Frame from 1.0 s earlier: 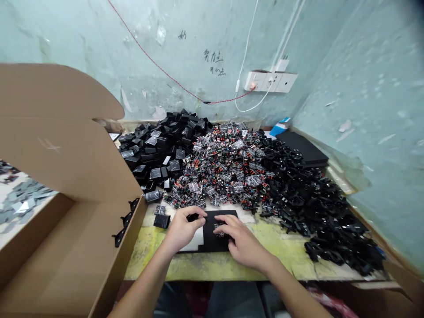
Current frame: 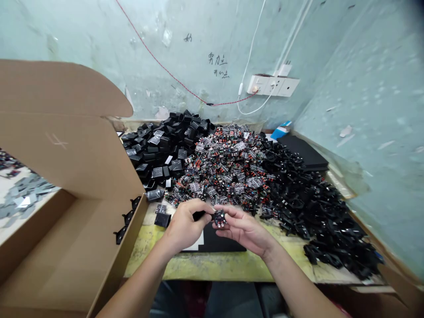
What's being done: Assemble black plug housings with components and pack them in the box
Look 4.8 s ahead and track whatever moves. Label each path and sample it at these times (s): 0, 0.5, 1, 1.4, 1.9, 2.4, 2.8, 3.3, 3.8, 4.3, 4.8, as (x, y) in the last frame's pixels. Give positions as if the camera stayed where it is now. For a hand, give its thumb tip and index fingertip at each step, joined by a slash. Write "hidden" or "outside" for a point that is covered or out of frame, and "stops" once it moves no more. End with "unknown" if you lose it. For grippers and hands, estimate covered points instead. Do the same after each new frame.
black plug housing: (198, 216) (206, 222) (204, 221) (209, 227) (204, 216) (206, 212) (208, 211) (210, 213) stops
small circuit board: (219, 219) (220, 222) (219, 222) (217, 214) (220, 208) (222, 205) (223, 207) (219, 212) (218, 214) (217, 214) (215, 215)
left hand: (210, 214)/(216, 216) (214, 221)/(221, 223) (212, 220)/(219, 223) (212, 217)/(219, 216) (217, 215)/(217, 199) (216, 221)/(212, 196) (220, 222)/(213, 204) (224, 221)/(216, 206) (225, 224)/(217, 207) (222, 222)/(217, 208) (216, 224)/(216, 206)
right hand: (225, 217)/(216, 208) (223, 220)/(216, 210) (223, 219)/(215, 209) (220, 212)/(216, 204) (225, 210)/(219, 196) (225, 210)/(221, 193) (225, 216)/(225, 198) (220, 220)/(221, 203) (221, 222)/(220, 205) (220, 222)/(217, 206) (218, 223)/(216, 205)

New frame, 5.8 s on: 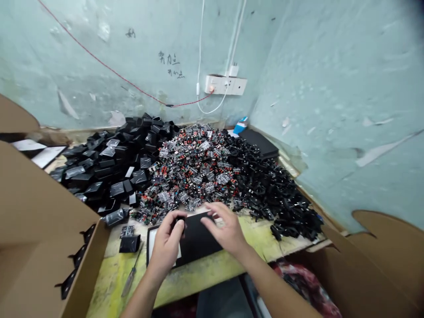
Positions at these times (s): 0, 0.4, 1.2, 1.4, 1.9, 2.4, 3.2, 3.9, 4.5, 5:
black plug housing: (180, 223) (185, 226) (184, 225) (179, 226) (181, 229) (176, 230) (174, 230) (173, 238) (172, 229) (171, 233)
black pronged plug cap: hidden (234, 211) (194, 219) (190, 221) (188, 226) (187, 228) (177, 226) (175, 236) (172, 233) (172, 237)
left hand: (183, 219)/(187, 216) (181, 217)/(188, 216) (183, 221)/(186, 215) (176, 217)/(183, 217) (176, 219)/(184, 221) (183, 224)/(182, 223) (170, 211)/(178, 221) (167, 217)/(170, 231) (164, 209)/(175, 223) (171, 212)/(169, 240)
right hand: (208, 219)/(206, 204) (227, 209)/(228, 206) (190, 226)/(200, 222) (190, 229)/(193, 210) (189, 234)/(185, 216) (189, 233)/(182, 218) (177, 239)/(176, 218) (175, 249)/(169, 226) (173, 238)/(177, 214) (173, 237)/(172, 221)

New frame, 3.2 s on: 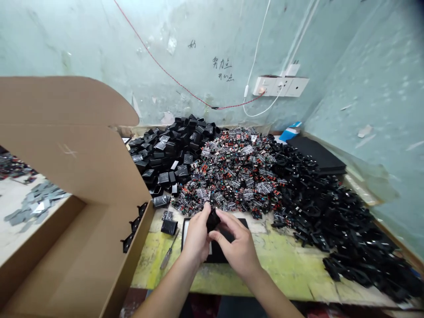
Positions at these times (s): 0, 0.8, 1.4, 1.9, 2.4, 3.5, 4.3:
black plug housing: (212, 221) (209, 229) (210, 219) (209, 224) (181, 224) (106, 287) hidden
black pronged plug cap: (215, 218) (211, 227) (210, 224) (210, 228) (183, 221) (103, 288) hidden
left hand: (210, 202)/(215, 214) (208, 207)/(208, 221) (207, 199)/(212, 215) (212, 203)/(207, 228) (193, 231)/(190, 216) (102, 299)/(127, 262) (171, 235)/(176, 229)
right hand: (213, 230)/(214, 211) (211, 239)/(208, 215) (212, 228)/(214, 207) (211, 227)/(208, 212) (211, 246)/(215, 220) (224, 250)/(222, 240) (220, 238)/(215, 235)

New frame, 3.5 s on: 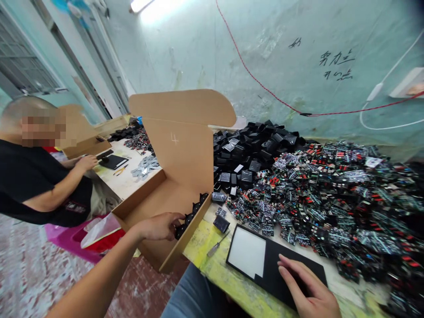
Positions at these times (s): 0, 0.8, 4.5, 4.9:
black plug housing: (180, 231) hidden (184, 222) (184, 222)
black plug housing: (221, 224) hidden (293, 247) (298, 253)
black pronged plug cap: (178, 231) hidden (183, 220) (183, 220)
left hand: (173, 238)/(189, 225) (224, 223)/(229, 221) (300, 261)/(295, 243) (299, 262)/(306, 251)
right hand: (282, 270)/(280, 259) (281, 255)/(273, 248) unknown

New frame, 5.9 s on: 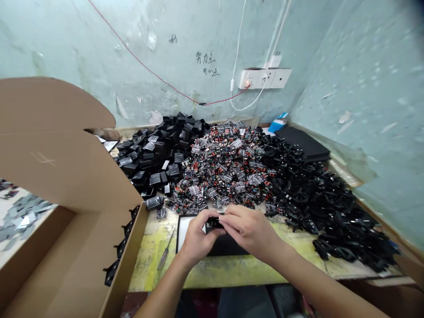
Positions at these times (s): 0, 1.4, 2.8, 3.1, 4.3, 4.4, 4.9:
black plug housing: (214, 224) (198, 248) (170, 243) (176, 239) (197, 219) (197, 220) (198, 225)
small circuit board: (161, 214) (161, 214) (158, 217) (168, 213) (218, 220) stops
left hand: (223, 229)/(221, 220) (201, 255)/(207, 253) (183, 240)/(183, 237) (190, 238)/(189, 233) (210, 218)/(214, 216) (211, 219)/(215, 217) (212, 219)/(219, 220)
right hand: (223, 220)/(223, 226) (214, 233)/(212, 227) (159, 221)/(163, 224) (176, 218)/(173, 216) (224, 220)/(215, 212) (223, 218)/(214, 213) (223, 216)/(216, 214)

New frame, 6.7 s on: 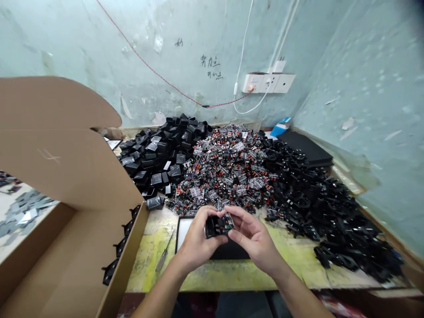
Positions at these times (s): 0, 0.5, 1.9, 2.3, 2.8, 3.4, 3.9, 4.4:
black plug housing: (212, 227) (215, 230) (216, 225) (217, 225) (217, 222) (218, 219) (217, 219) (220, 221)
small circuit board: (226, 223) (227, 230) (222, 225) (222, 225) (222, 227) (219, 222) (217, 219) (220, 222)
black pronged plug cap: hidden hidden hidden hidden hidden hidden (274, 217) (228, 216)
left hand: (225, 237)/(222, 216) (233, 241)/(226, 221) (228, 235)/(224, 216) (224, 235)/(225, 215) (222, 226)/(226, 215) (221, 217)/(225, 213) (211, 207)/(221, 210) (215, 212)/(221, 212)
right hand: (230, 230)/(227, 209) (231, 238)/(227, 219) (225, 233)/(222, 215) (227, 234)/(223, 214) (227, 232)/(221, 216) (225, 230)/(223, 206) (269, 218)/(268, 211) (231, 218)/(228, 212)

